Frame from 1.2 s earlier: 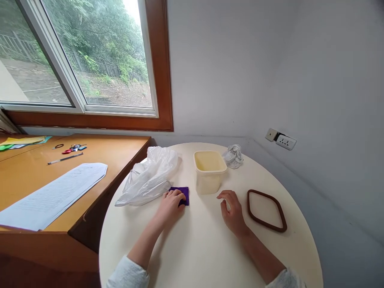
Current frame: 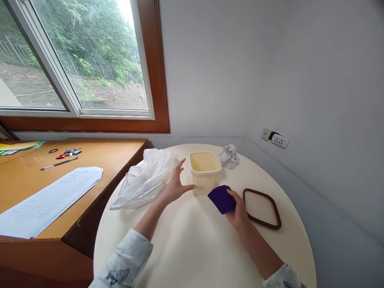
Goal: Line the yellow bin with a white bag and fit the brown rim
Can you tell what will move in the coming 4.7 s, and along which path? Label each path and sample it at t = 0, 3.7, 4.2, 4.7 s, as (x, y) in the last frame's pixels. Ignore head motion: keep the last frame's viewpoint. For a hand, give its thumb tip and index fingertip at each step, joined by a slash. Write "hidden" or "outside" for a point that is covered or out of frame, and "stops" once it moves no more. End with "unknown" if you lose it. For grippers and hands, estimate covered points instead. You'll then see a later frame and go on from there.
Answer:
yellow plastic bin: (205, 171) (217, 216) (214, 208) (216, 210)
purple cloth: (222, 199) hidden (208, 232) (203, 209)
left hand: (195, 185)/(185, 160) (206, 231)/(207, 212) (208, 235)/(198, 201) (208, 231)/(203, 200)

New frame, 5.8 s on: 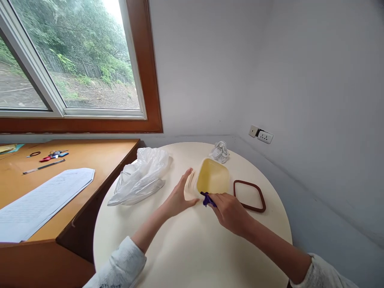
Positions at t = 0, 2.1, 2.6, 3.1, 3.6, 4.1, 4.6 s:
yellow plastic bin: (210, 179) (211, 195) (204, 187) (208, 183) (205, 180) (208, 188) (209, 188)
purple cloth: (208, 199) (205, 198) (202, 199) (204, 201) (197, 195) (203, 193) (206, 194)
left hand: (198, 201)/(190, 169) (203, 208)/(200, 177) (197, 207)/(192, 173) (196, 199)/(191, 172) (197, 193)/(187, 173) (200, 201)/(197, 177) (201, 201)/(196, 177)
right hand: (212, 204)/(206, 200) (208, 202)/(209, 206) (206, 199)/(208, 208) (211, 205)/(200, 197) (195, 199)/(191, 198) (206, 203)/(201, 204) (200, 195)/(199, 196)

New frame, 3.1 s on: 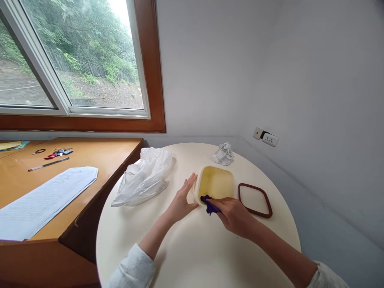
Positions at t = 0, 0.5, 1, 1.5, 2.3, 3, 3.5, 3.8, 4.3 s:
yellow plastic bin: (214, 186) (211, 182) (214, 191) (215, 191) (207, 182) (207, 182) (204, 182) (202, 183) (201, 179)
purple cloth: (210, 205) (203, 199) (208, 196) (211, 197) (216, 199) (233, 167) (205, 161) (186, 173) (210, 198)
left hand: (202, 202)/(197, 174) (202, 195)/(193, 176) (204, 204)/(203, 179) (206, 205)/(202, 179) (201, 203)/(190, 170) (202, 205)/(189, 167) unknown
right hand: (217, 209)/(206, 200) (201, 202)/(197, 201) (211, 206)/(206, 207) (205, 198)/(203, 199) (225, 201)/(212, 200) (237, 166)/(229, 160) (206, 166)/(196, 157) (194, 178)/(178, 176) (214, 192)/(212, 203)

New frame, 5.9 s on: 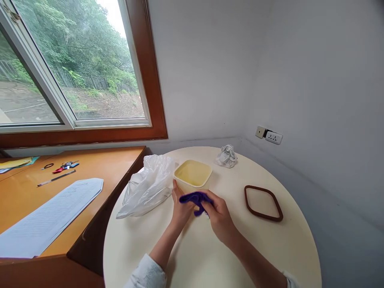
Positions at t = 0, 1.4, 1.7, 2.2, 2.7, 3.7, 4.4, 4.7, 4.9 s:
purple cloth: (196, 201) (239, 221) (220, 239) (229, 189) (196, 204) (231, 212) (211, 198) (221, 211) (226, 220)
brown square rim: (263, 203) (238, 204) (216, 215) (213, 215) stops
right hand: (202, 199)/(193, 192) (235, 218)/(234, 219) (218, 239)/(213, 238) (230, 186)/(227, 187) (195, 206)/(190, 199) (234, 205)/(234, 214) (215, 201)/(208, 193) (225, 209)/(218, 202) (231, 220)/(223, 212)

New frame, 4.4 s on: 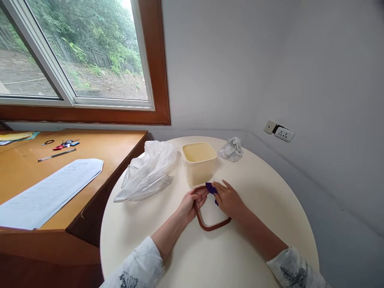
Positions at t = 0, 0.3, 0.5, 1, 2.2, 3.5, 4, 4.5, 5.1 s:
white plastic bag: (148, 172) (148, 172) (148, 172) (148, 172) (148, 172) (148, 172) (150, 170) (164, 204) (176, 200)
purple cloth: (212, 190) (221, 204) (226, 214) (218, 227) (258, 188) (260, 194) stops
brown square rim: (212, 208) (211, 208) (210, 208) (210, 206) (212, 210) (261, 194) stops
left hand: (203, 199)/(206, 186) (203, 198)/(205, 187) (202, 197)/(204, 187) (201, 195)/(203, 185) (202, 195)/(203, 190) (210, 202)/(210, 202) (161, 168)/(156, 166) (163, 208)/(168, 195) (145, 205)/(163, 191)
right hand: (216, 194)/(210, 185) (226, 203)/(219, 195) (232, 215)/(224, 205) (227, 234)/(219, 214) (249, 191)/(244, 188) (280, 198)/(278, 197) (273, 195)/(269, 191) (200, 219)/(192, 197) (225, 199)/(217, 188)

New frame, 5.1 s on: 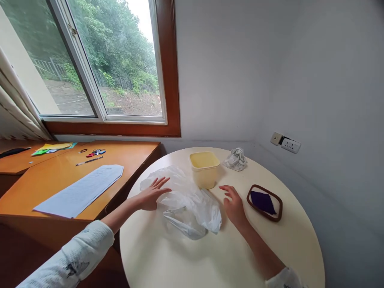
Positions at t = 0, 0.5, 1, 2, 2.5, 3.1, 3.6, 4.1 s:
white plastic bag: (183, 202) (185, 206) (187, 208) (192, 208) (192, 204) (195, 207) (198, 214) (225, 164)
left hand: (157, 204)/(172, 192) (167, 214)/(173, 209) (161, 210)/(169, 196) (177, 212)/(180, 188) (176, 209)/(179, 190) (179, 215)/(181, 218) (166, 209)/(171, 211) (178, 161)/(178, 161)
right hand: (226, 202)/(219, 191) (200, 237)/(189, 228) (242, 216)/(238, 215) (233, 196)/(229, 193) (219, 216)/(211, 213) (205, 232)/(202, 195) (224, 223)/(218, 226) (256, 175)/(256, 175)

